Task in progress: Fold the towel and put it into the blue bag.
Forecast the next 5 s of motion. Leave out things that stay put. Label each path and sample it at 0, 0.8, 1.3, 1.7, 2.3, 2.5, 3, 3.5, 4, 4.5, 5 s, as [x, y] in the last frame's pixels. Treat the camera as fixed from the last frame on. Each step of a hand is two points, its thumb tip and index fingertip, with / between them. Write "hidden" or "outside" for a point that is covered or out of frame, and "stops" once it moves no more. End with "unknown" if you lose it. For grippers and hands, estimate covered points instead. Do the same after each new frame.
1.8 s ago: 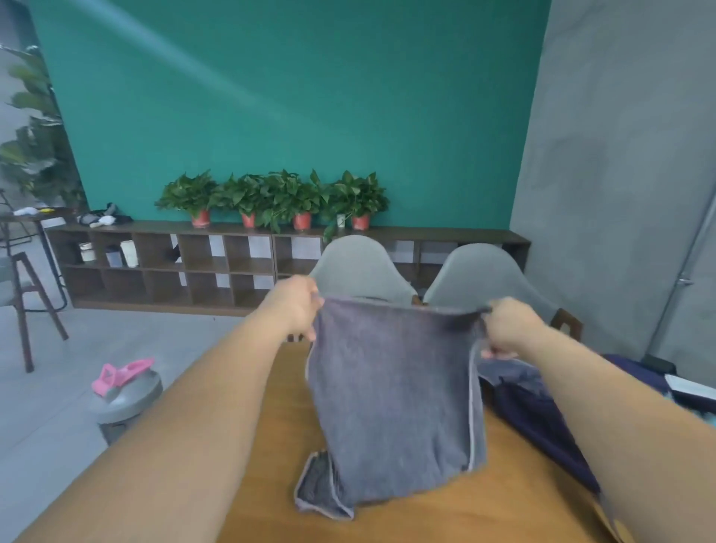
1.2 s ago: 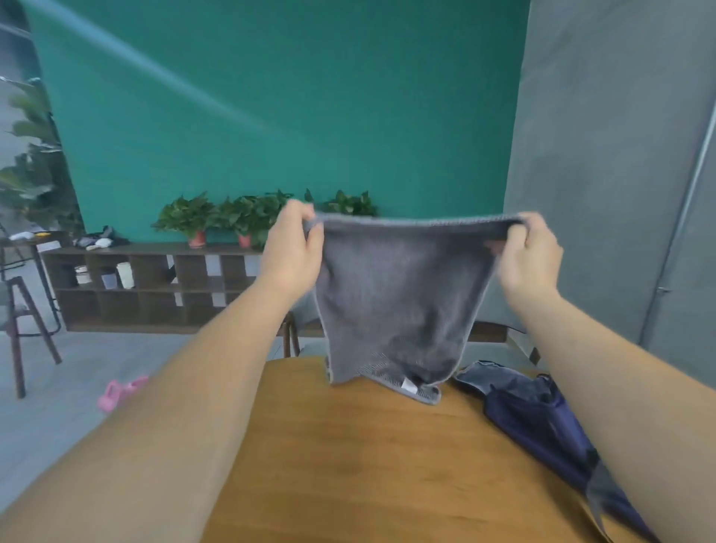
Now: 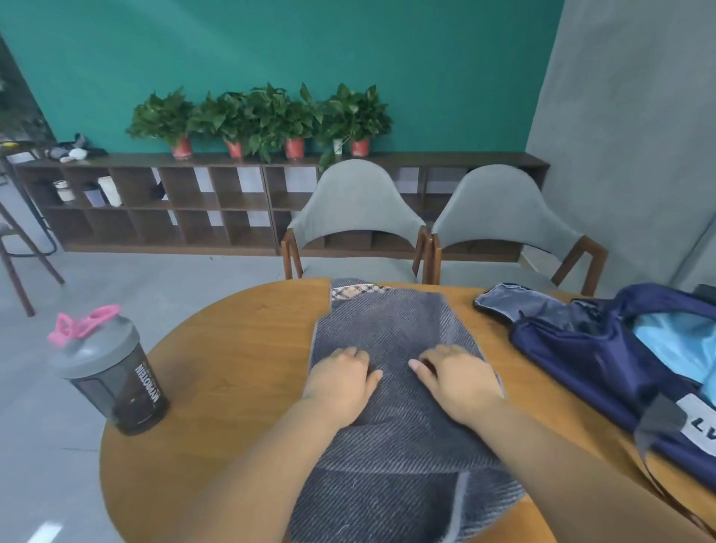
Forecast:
grey towel: [397, 414] [410, 392] [409, 392] [395, 396] [386, 384] [386, 378] [399, 399] [401, 423] [403, 416] [403, 402] [411, 384]
left hand: [379, 366]/[368, 356] [383, 350]/[374, 323] [383, 351]/[374, 321] [383, 351]/[371, 320] [368, 331]/[349, 313] [378, 355]/[362, 334] [383, 441]/[363, 398] [368, 500]/[367, 482] outside/[373, 480] [302, 438]/[299, 443] [317, 364]/[319, 375]
right hand: [413, 360]/[423, 363] [408, 290]/[408, 299] [408, 307]/[413, 294] [396, 330]/[407, 323] [398, 333]/[406, 309] [394, 355]/[412, 329] [409, 434]/[423, 391] [454, 506]/[450, 478] [483, 465]/[510, 496] [498, 500]/[502, 482] [511, 359]/[519, 333]

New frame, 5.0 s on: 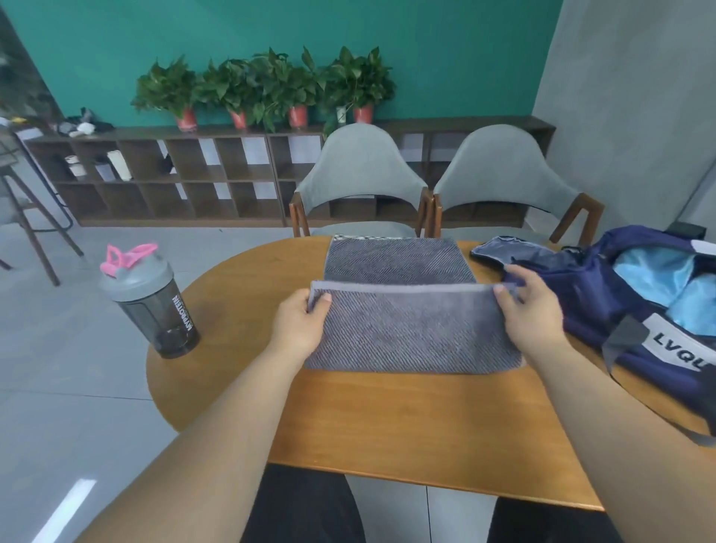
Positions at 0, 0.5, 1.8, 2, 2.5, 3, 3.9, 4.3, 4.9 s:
grey towel: [408, 311] [406, 346] [421, 370] [417, 362] [416, 357] [414, 354] [411, 347] [416, 348] [417, 345]
left hand: [327, 295]/[328, 305] [326, 361]/[323, 369] [334, 305]/[337, 288] [340, 311]/[341, 291] [339, 297]/[341, 276] [341, 297]/[339, 273] [391, 288]/[380, 263] [395, 294]/[376, 272] [377, 338]/[357, 312]
right hand: [497, 287]/[505, 266] [504, 376]/[493, 373] [503, 301]/[486, 289] [483, 306]/[476, 296] [492, 305]/[485, 288] [489, 300]/[484, 286] [428, 293]/[439, 275] [435, 288]/[448, 273] [466, 338]/[475, 319]

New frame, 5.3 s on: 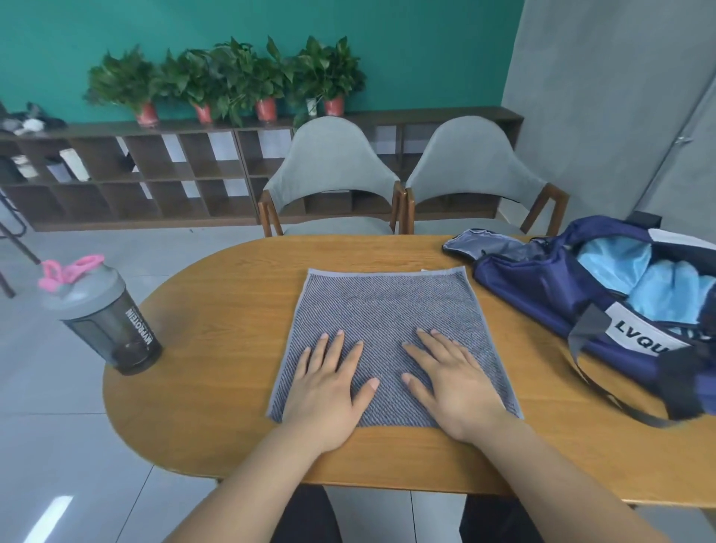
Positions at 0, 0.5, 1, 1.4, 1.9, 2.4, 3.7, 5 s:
grey towel: [392, 345] [390, 347] [390, 336] [388, 327] [389, 351] [387, 342] [384, 341] [407, 331]
left hand: [375, 376]/[359, 334] [357, 428]/[351, 386] [319, 384]/[322, 369] [304, 362]/[303, 356] [289, 356]/[294, 360] [306, 326]/[305, 298] [355, 332]/[340, 302] [338, 334]/[337, 321]
right hand: [407, 373]/[406, 339] [430, 427]/[435, 401] [437, 406]/[454, 396] [480, 372]/[476, 355] [501, 345]/[512, 360] [467, 313]/[472, 294] [413, 322]/[423, 295] [393, 326]/[386, 304]

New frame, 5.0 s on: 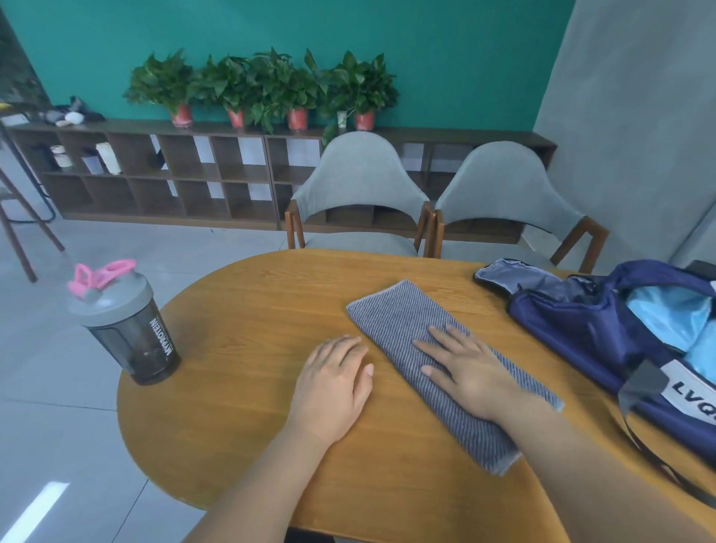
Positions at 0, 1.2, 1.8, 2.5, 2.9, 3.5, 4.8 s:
grey towel: [439, 367] [419, 381] [426, 362] [425, 357] [425, 398] [414, 395] [409, 391]
left hand: [366, 365]/[364, 349] [398, 409]/[402, 386] [371, 415]/[404, 387] [382, 391]/[383, 378] [377, 374]/[368, 399] [375, 366]/[375, 343] [404, 378]/[391, 338]
right hand: [424, 361]/[417, 335] [445, 411]/[434, 400] [434, 425]/[436, 401] [457, 431]/[446, 397] [478, 388]/[477, 400] [450, 374]/[449, 342] [415, 375]/[426, 339]

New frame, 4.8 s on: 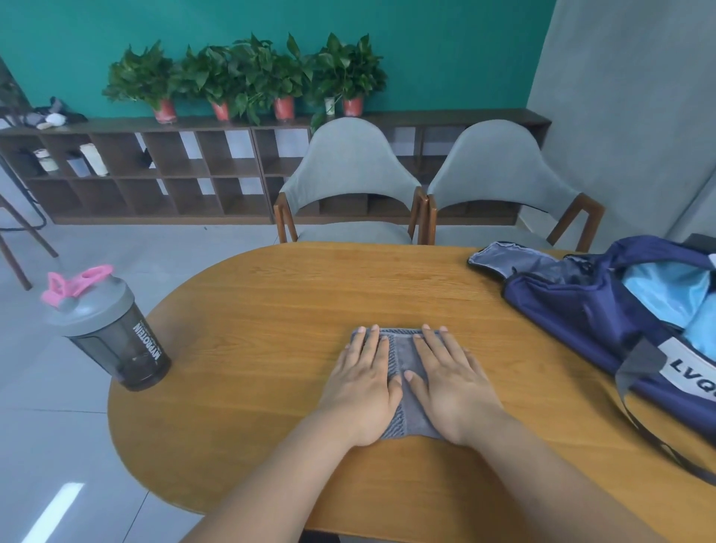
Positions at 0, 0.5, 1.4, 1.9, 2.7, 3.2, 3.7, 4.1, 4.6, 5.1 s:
grey towel: [403, 383] [405, 384] [406, 368] [397, 368] [407, 367] [477, 393] [667, 397] outside [693, 298] [676, 335]
navy blue duffel bag: [643, 325] [643, 325] [643, 325] [643, 325] [643, 325] [643, 325] [643, 325] [643, 325] [646, 366] [610, 381]
left hand: [397, 370]/[382, 331] [390, 423]/[390, 383] [370, 333]/[363, 346] [372, 332]/[359, 341] [387, 342]/[355, 355] [499, 361]/[477, 350] [689, 325]/[653, 312] outside/[703, 248] [620, 280]/[657, 260] [634, 248]/[641, 244]
right hand: [408, 367]/[419, 329] [427, 438]/[433, 372] [442, 341]/[440, 337] [440, 357]/[415, 336] [429, 346]/[433, 352] [515, 366]/[504, 379] [700, 354]/[665, 357] outside [699, 310]/outside [679, 359]/[680, 336]

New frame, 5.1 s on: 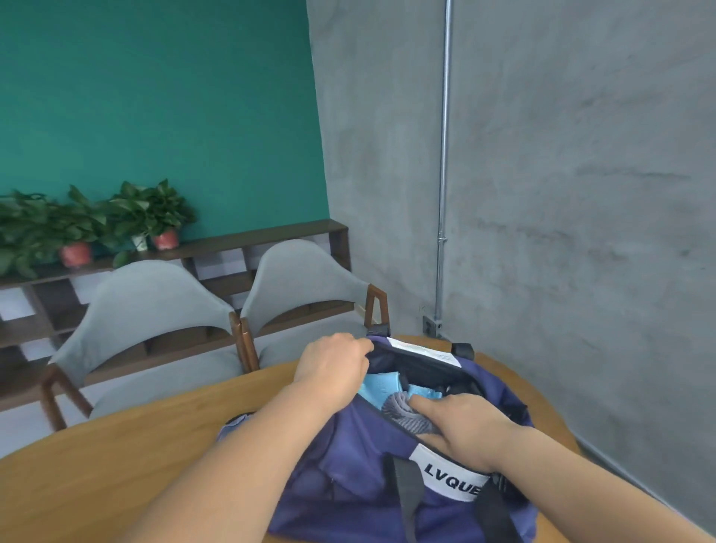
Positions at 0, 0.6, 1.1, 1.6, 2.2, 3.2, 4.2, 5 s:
grey towel: [408, 412] [414, 420] [431, 374] [430, 368] [398, 350] [377, 355] [364, 371] hidden
navy blue duffel bag: [408, 459] [393, 485] [418, 481] [417, 483] [392, 475] [389, 479] [378, 471] [369, 457]
left hand: [359, 350]/[368, 342] [327, 362]/[357, 337] [383, 412]/[385, 373] [381, 417]/[380, 396] [379, 425]/[381, 404] [353, 409]/[342, 380] [347, 396]/[336, 387] [323, 360]/[344, 351]
right hand: [413, 434]/[414, 410] [401, 415]/[421, 399] [415, 350]/[431, 352] [416, 341]/[425, 344] [402, 324]/[398, 338] [393, 364]/[381, 341] [392, 369]/[382, 357] [377, 371]/[370, 361]

